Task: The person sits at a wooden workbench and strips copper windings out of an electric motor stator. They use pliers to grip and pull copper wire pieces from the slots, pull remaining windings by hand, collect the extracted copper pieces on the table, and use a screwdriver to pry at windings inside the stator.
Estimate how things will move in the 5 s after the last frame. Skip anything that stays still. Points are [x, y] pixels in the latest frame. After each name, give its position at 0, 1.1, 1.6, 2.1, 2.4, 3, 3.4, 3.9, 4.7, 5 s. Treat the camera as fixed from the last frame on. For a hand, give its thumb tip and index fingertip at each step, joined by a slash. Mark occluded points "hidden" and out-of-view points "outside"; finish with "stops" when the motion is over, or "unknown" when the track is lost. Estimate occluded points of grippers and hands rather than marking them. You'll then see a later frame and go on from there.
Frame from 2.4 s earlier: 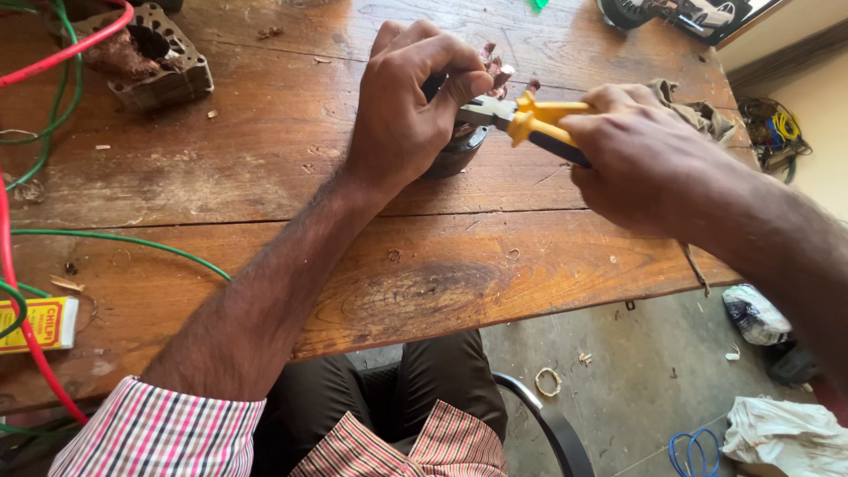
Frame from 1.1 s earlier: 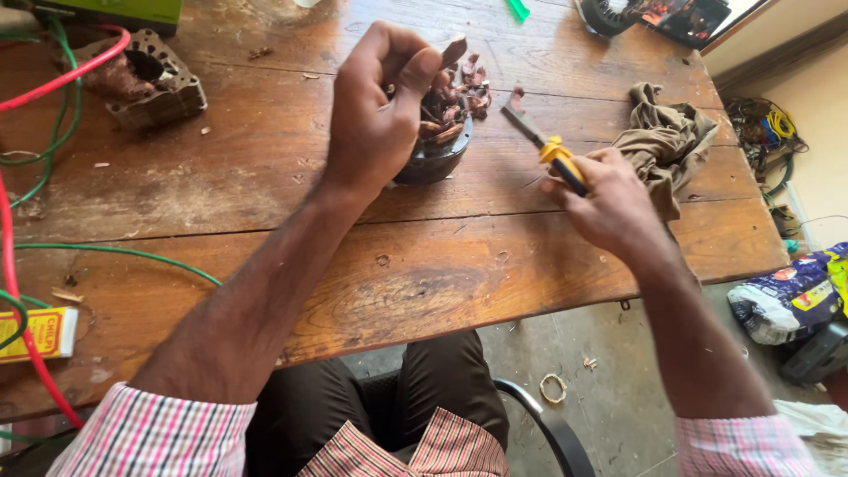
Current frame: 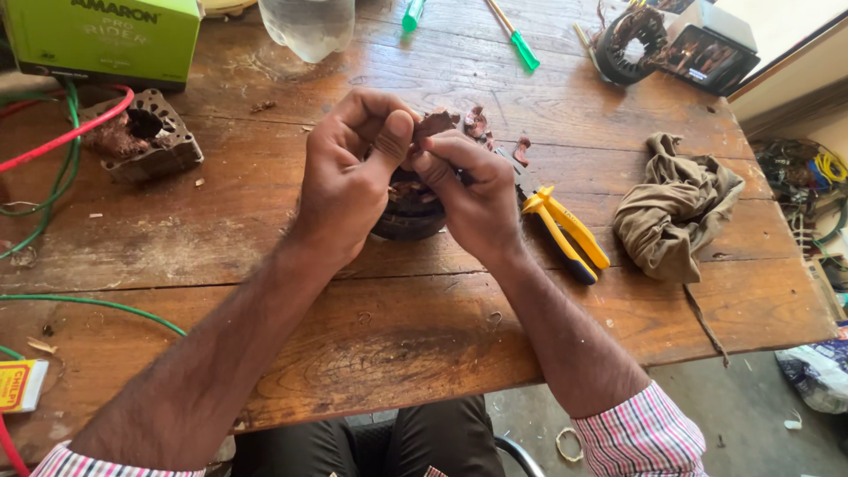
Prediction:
yellow-handled pliers: [543, 205] [543, 205] [543, 205] [543, 205] [543, 205] [543, 207] [552, 206] [515, 208] [498, 185] [471, 179]
round black motor stator: [407, 196] [407, 195] [416, 194] [397, 169] [399, 168] [413, 189] stops
short bundle of copper winding: [436, 125] [412, 119] [441, 130] [492, 221] [498, 212] [418, 112] [405, 107] [414, 112] [428, 120] [435, 128]
left hand: [408, 117]/[411, 122] [385, 103]/[391, 111] [413, 122]/[415, 127] [450, 219]/[474, 211] [477, 202]/[478, 209] [425, 131]/[413, 88] [417, 125]/[412, 92] [423, 135]/[420, 91] [445, 144]/[434, 106] [445, 151]/[437, 116]
right hand: [416, 162]/[413, 149] [408, 169]/[424, 171] [409, 167]/[432, 163] [417, 195]/[417, 155] [416, 185]/[413, 156] [545, 232]/[562, 214] [557, 230]/[577, 227] [555, 256]/[556, 207] [558, 217]/[544, 183] [499, 212]/[514, 194]

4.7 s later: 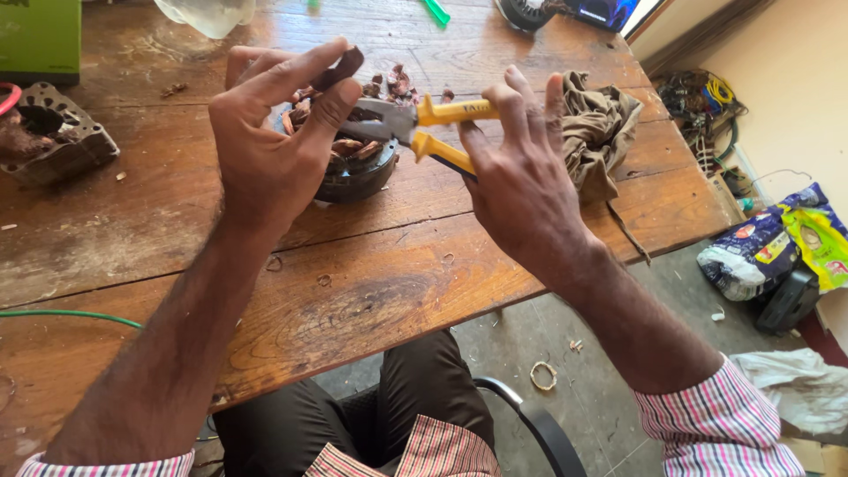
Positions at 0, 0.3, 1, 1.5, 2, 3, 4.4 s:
yellow-handled pliers: [424, 129] [397, 124] [476, 116] [487, 126] stops
short bundle of copper winding: [343, 66] [351, 73] [290, 37] [404, 109] [351, 72] hidden hidden
left hand: [364, 88]/[346, 52] [365, 95]/[351, 61] [310, 42]/[289, 35] [399, 131]/[397, 113] [353, 91]/[328, 51] [352, 129]/[342, 123] [319, 219]/[311, 92]
right hand: [484, 151]/[467, 121] [430, 155]/[441, 136] [466, 158]/[481, 161] [478, 161]/[498, 138] [367, 93]/[355, 62] [414, 69]/[412, 57] [380, 190]/[368, 83]

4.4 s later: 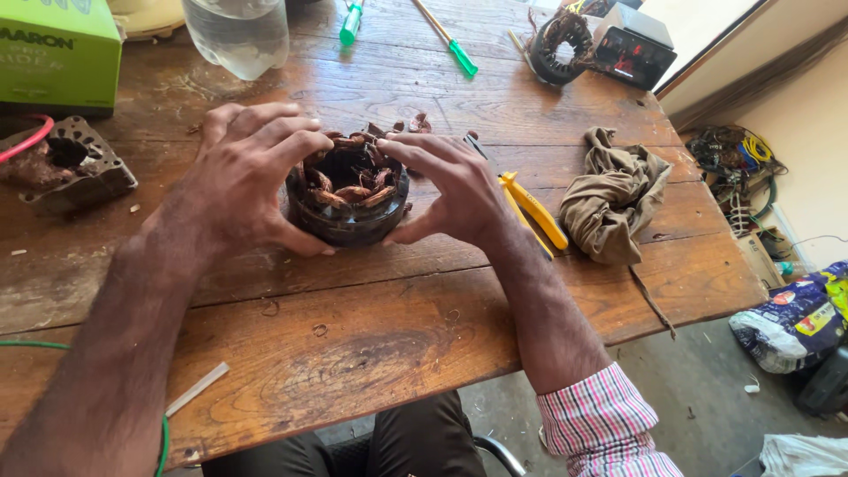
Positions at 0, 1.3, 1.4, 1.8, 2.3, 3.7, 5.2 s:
round black motor stator: [348, 189] [340, 171] [331, 171] [331, 167] [332, 169] [336, 174] [324, 177]
left hand: [322, 266]/[327, 141] [295, 129]/[291, 112] [292, 116]/[288, 122] [352, 162]/[340, 113] [345, 165]/[343, 138] [362, 151]/[332, 159] [364, 214]/[338, 184]
right hand: [386, 242]/[383, 138] [390, 147]/[378, 127] [385, 147]/[373, 122] [379, 152]/[373, 120] [374, 158]/[372, 120] [366, 192]/[376, 137] [362, 213]/[361, 142]

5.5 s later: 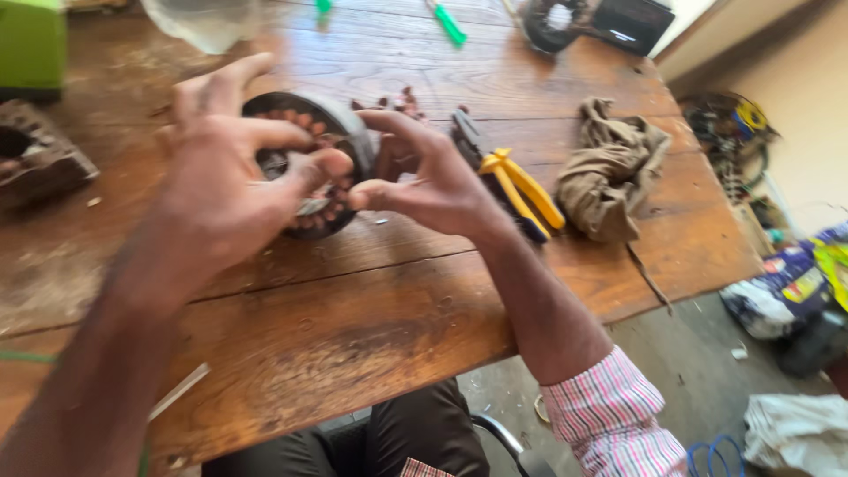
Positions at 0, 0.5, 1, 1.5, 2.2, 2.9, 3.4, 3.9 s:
round black motor stator: [305, 162] [311, 162] [300, 160] [306, 156] [296, 154] [302, 159] [298, 181] [297, 183]
left hand: [344, 181]/[309, 155] [346, 172]/[301, 163] [309, 187]/[295, 154] [313, 133]/[298, 126] [295, 186]/[297, 134] [297, 169]/[266, 121] [283, 138]/[282, 122] [296, 160]/[291, 117]
right hand: [352, 202]/[350, 114] [354, 200]/[353, 116] [351, 184]/[349, 115] [357, 157]/[356, 111] [357, 133]/[344, 118] [372, 133]/[366, 153] [362, 147]/[373, 176] [352, 153]/[362, 157]

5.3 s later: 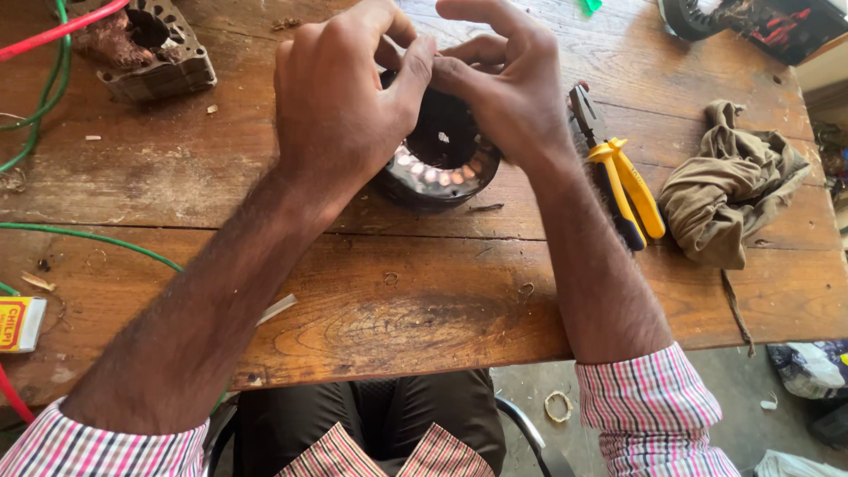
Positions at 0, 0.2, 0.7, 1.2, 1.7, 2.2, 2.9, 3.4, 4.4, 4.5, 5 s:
yellow-handled pliers: [608, 155] [608, 155] [608, 155] [608, 155] [608, 155] [608, 155] [661, 142] [530, 153] [522, 133] [524, 132] [520, 154]
left hand: [429, 42]/[407, 53] [432, 54]/[420, 55] [423, 53]/[421, 59] [427, 56]/[412, 73] [430, 83]/[429, 62] [439, 73]/[435, 66] [419, 100]/[435, 64] [438, 64]/[436, 71] [435, 53]/[437, 52] stops
right hand: [430, 62]/[442, 8] [430, 77]/[437, 37] [435, 74]/[444, 67] [440, 64]/[449, 66] [509, 36]/[500, 47] [668, 113]/[630, 105] [682, 180]/[658, 192] [528, 212]/[551, 179] [553, 149]/[545, 178] [563, 142]/[555, 181] [561, 171]/[514, 188]

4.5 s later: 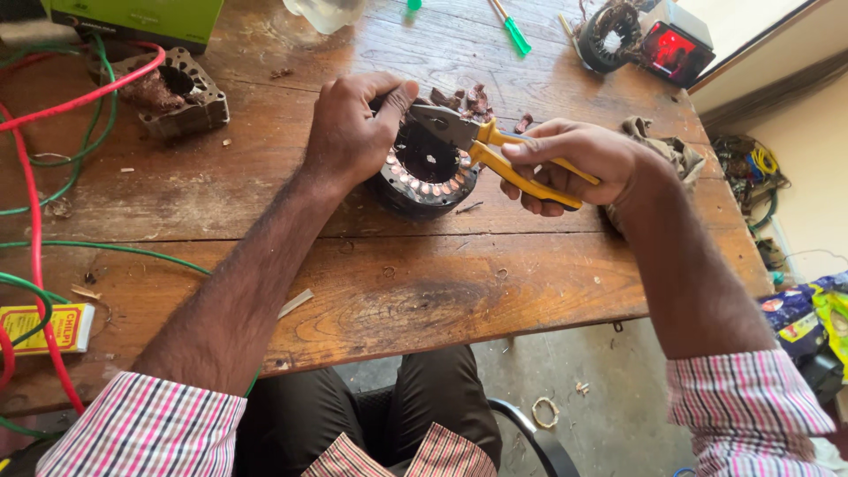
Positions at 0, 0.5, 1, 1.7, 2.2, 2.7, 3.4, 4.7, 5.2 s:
yellow-handled pliers: [485, 142] [485, 161] [555, 152] [546, 155] [556, 150] stops
round black motor stator: [424, 160] [424, 157] [424, 157] [429, 159] [429, 159] [439, 164] [424, 166] [442, 119] [444, 118]
left hand: [414, 88]/[411, 90] [418, 85]/[415, 88] [418, 106]/[417, 100] [419, 111]/[407, 110] [422, 124]/[431, 107] [442, 150]/[445, 134] [434, 159]/[384, 147] [455, 185]/[412, 79] [472, 158]/[443, 63]
right hand: [515, 146]/[513, 177] [517, 171]/[481, 188] [552, 182]/[553, 193] [543, 160]/[562, 153] [485, 127]/[462, 107] [478, 134]/[465, 118] [459, 134]/[457, 155] [485, 127]/[481, 84] [471, 138]/[481, 88]

